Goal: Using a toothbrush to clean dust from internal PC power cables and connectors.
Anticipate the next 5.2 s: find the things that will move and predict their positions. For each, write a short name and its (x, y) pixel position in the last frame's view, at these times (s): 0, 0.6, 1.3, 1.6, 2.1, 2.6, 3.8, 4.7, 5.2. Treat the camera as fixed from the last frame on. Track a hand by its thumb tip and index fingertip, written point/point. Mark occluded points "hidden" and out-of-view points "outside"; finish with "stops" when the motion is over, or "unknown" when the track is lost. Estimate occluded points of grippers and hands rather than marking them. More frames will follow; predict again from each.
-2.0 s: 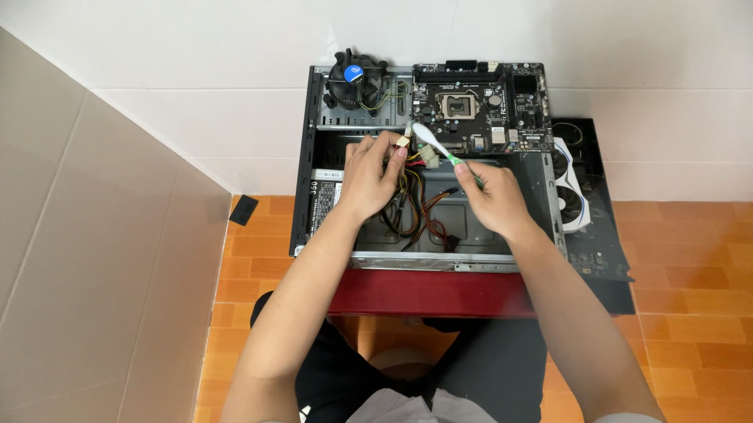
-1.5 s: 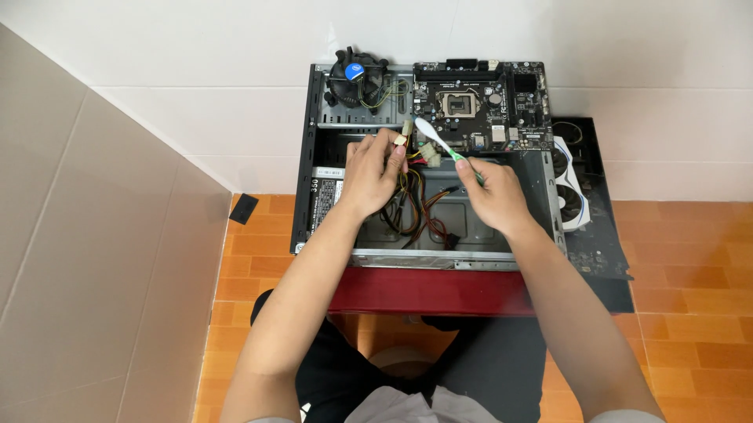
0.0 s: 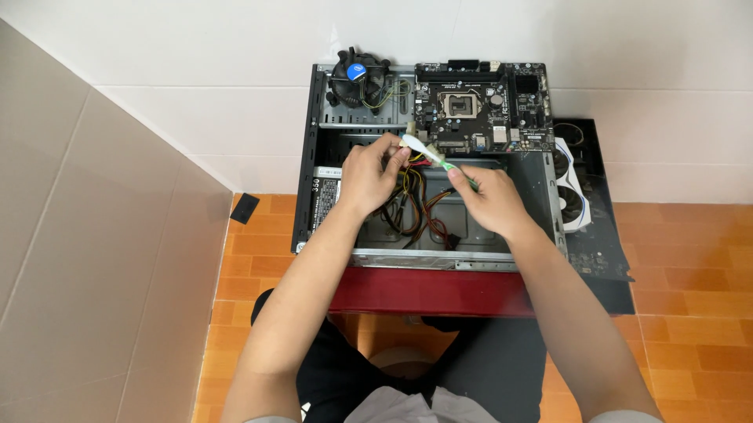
left hand: (404, 148)/(404, 157) (401, 148)/(400, 158) (400, 143)/(404, 147) (400, 145)/(406, 137) (399, 146)/(406, 132) (399, 147)/(405, 130) (401, 149)/(407, 136) (400, 149)/(407, 132) (397, 154)/(410, 149)

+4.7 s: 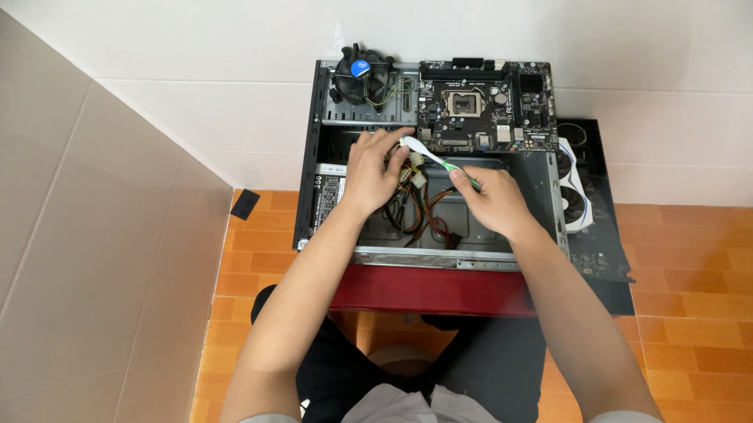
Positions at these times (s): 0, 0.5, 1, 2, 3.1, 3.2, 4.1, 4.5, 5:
left hand: (404, 147)/(410, 130) (399, 152)/(413, 147) (403, 153)/(407, 145) (408, 153)/(408, 160) (408, 154)/(407, 161) (407, 153)/(408, 162) (406, 151)/(405, 160) (406, 152)/(407, 158) (406, 151)/(406, 152)

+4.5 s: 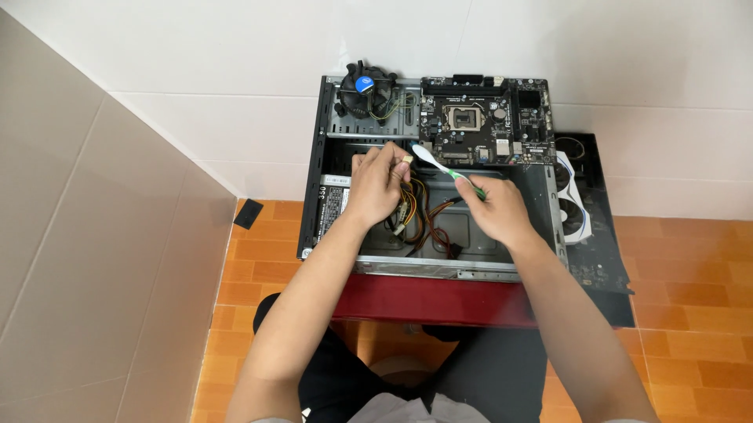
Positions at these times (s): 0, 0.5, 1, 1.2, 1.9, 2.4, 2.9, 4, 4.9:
green and white toothbrush: (449, 172) (451, 173) (439, 183) (438, 179) (471, 159) (483, 164) (485, 160) (527, 141) (487, 150)
bundle of multicolored power cables with connectors: (414, 208) (413, 208) (417, 219) (421, 222) (414, 216) stops
black CPU cooler fan with blue label: (366, 90) (366, 90) (366, 90) (366, 90) (366, 90) (365, 92) (388, 103) (461, 166) (431, 175)
left hand: (406, 163)/(407, 169) (407, 162)/(406, 162) (426, 196)/(417, 187) (431, 204)/(427, 193) (382, 107)/(354, 67) (381, 112)/(357, 66) (411, 119)/(381, 64) (453, 166)/(439, 115) (437, 177)/(429, 139)
right hand: (459, 180)/(483, 212) (458, 181)/(484, 213) (448, 197)/(474, 217) (443, 198)/(469, 212) (474, 178)/(480, 191) (485, 183)/(489, 196) (468, 191)/(486, 197) (472, 190)/(497, 168) (446, 209)/(478, 188)

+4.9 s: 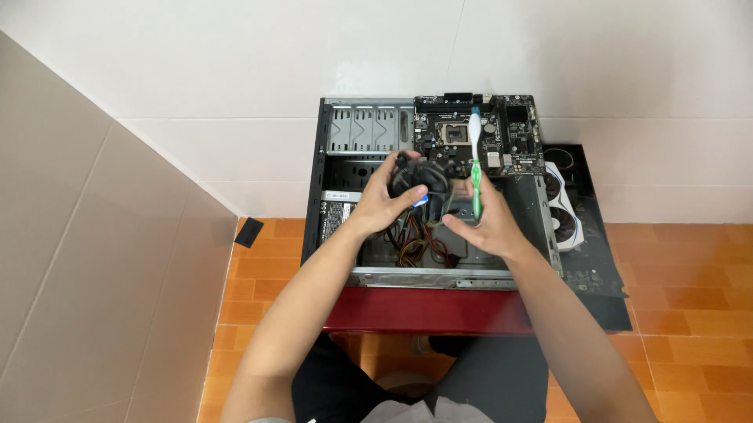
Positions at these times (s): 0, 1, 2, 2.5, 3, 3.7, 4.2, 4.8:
green and white toothbrush: (475, 162) (441, 184) stops
black CPU cooler fan with blue label: (421, 186) (399, 170) stops
left hand: (429, 189)/(421, 154) (419, 175)/(389, 130) (420, 180)/(395, 140) stops
right hand: (439, 220)/(469, 198) (453, 196)/(467, 221) stops

